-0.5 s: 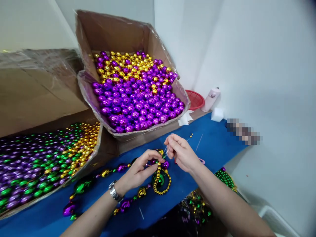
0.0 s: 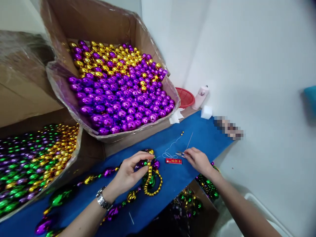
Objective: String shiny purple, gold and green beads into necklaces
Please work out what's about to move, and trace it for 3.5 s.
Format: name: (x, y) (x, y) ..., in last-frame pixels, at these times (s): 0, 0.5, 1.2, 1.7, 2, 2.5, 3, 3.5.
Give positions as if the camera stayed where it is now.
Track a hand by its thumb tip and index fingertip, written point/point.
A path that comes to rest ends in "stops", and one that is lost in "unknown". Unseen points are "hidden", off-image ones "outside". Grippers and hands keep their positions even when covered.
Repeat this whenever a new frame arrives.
purple, gold and green bead necklace: (111, 188) (107, 193) (106, 193) (106, 192) (106, 193) (106, 195) stops
pink thread snips: (185, 155) (172, 159) (160, 166) (194, 156) stops
red lighter: (173, 161) (173, 161) (173, 161) (173, 161) (166, 162) (152, 162) (154, 161) (157, 162)
left hand: (149, 167)/(154, 158) (149, 169)/(154, 155) (150, 171)/(157, 156) (148, 168)/(150, 149) (148, 169)/(150, 149) (151, 173)/(154, 152) stops
right hand: (184, 155)/(184, 154) (176, 159)/(169, 159) (163, 166)/(157, 168) (177, 160)/(175, 157) (171, 165)/(169, 157) (155, 162)/(159, 166) (155, 161)/(159, 163) (154, 163)/(160, 162)

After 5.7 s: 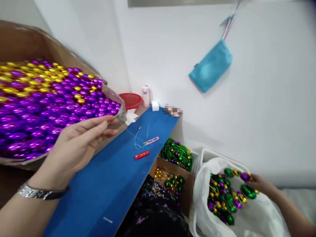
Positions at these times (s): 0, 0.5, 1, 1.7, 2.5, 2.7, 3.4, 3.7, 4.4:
long white thread: (136, 140) (136, 140) (137, 148) (140, 156) (133, 147) (122, 157) (108, 164) (77, 169) (88, 182)
right hand: (238, 174)/(244, 177) (162, 142)/(162, 140) (136, 132)/(136, 129) (131, 133)/(133, 131) (158, 146)/(163, 153) (175, 151)/(180, 157) (159, 162)/(164, 172) (139, 174)/(138, 175) (123, 201)/(129, 198)

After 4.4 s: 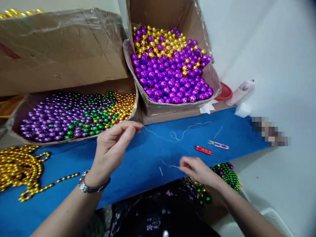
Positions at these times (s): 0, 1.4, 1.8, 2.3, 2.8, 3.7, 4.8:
long strand of gold beads: (21, 168) (21, 168) hidden hidden hidden outside outside
long white thread: (175, 136) (167, 141) (167, 140) (171, 136) (174, 136) (168, 139) (164, 139)
left hand: (136, 129)/(143, 128) (84, 176)/(93, 172) (87, 170)/(92, 171) (138, 146)/(138, 152) (136, 152)/(136, 158) (131, 152)/(133, 154) (125, 154)/(126, 159)
right hand: (181, 167)/(184, 169) (144, 160)/(141, 160) (143, 161)/(141, 163) (150, 151)/(145, 153) (146, 149)/(144, 152) (135, 158)/(129, 152) (130, 156)/(125, 154)

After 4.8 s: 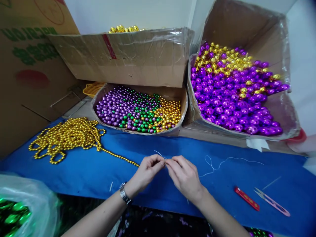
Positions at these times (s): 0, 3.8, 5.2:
long strand of gold beads: (68, 137) (48, 135) (73, 137)
long white thread: (211, 164) (220, 158) (199, 162)
left hand: (167, 161)/(166, 166) (107, 139)/(109, 133) (114, 179)/(112, 183)
right hand: (170, 166)/(165, 161) (186, 168)/(184, 168) (193, 194)/(193, 196)

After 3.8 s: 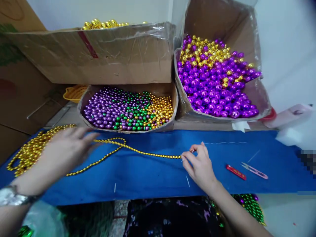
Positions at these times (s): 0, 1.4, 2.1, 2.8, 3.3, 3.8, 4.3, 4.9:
pink thread snips: (255, 171) (255, 171) (255, 171) (255, 171) (255, 171) (255, 171) (251, 162) (192, 142)
long strand of gold beads: (42, 146) (64, 146) (58, 148) (53, 147) (54, 145) hidden hidden (77, 135)
short strand of gold beads: hidden hidden hidden hidden (176, 145) (208, 139) (214, 141) (214, 141)
long white thread: (212, 144) (195, 150) (195, 150) (191, 154) (201, 147) (226, 139) (235, 139) (235, 139)
left hand: (105, 142)/(105, 136) (118, 180)/(116, 184) (116, 183)/(115, 186) (128, 154)/(129, 155) (138, 148)/(133, 153) unknown
right hand: (185, 157)/(182, 157) (193, 178)/(193, 180) (192, 182)/(194, 182) (196, 149)/(197, 150) (143, 157)/(141, 152) (233, 144)/(234, 141) (250, 166)/(250, 163) (189, 148)/(185, 143)

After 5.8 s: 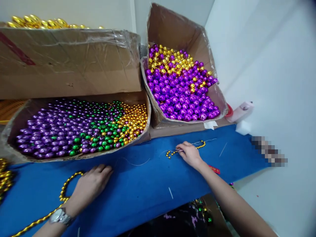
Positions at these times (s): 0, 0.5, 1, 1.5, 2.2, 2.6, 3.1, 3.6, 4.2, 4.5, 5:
pink thread snips: (180, 150) (178, 148) outside outside (287, 224) (292, 229) (257, 217) (256, 205) (223, 164) stops
long strand of gold beads: (5, 181) (5, 178) (94, 182) stops
long white thread: (206, 140) (208, 140) (234, 136) (235, 163) (207, 167) (207, 172) (216, 172) (217, 171) (230, 178) (212, 174) (206, 173)
long thin needle: (223, 149) (223, 149) (223, 149) (223, 149) (223, 149) (223, 149) (223, 149) (223, 149) (223, 149) (226, 145) (200, 171)
left hand: (110, 172)/(110, 173) (113, 173)/(111, 172) (236, 139)/(238, 137) (227, 155)/(219, 156) (231, 200)/(233, 194) (243, 205)/(237, 207) (252, 200)/(248, 204) (254, 197)/(252, 203) (213, 172)/(209, 173) (207, 173)/(204, 176) (201, 173)/(198, 171)
right hand: (179, 150)/(178, 149) (173, 149)/(174, 146) (286, 106)/(275, 115) outside (280, 219)/(270, 218) (289, 228)/(276, 224) (260, 222)/(255, 212) (262, 210)/(257, 201) (228, 157)/(227, 152) (222, 153)/(222, 150) (218, 182)/(210, 181)

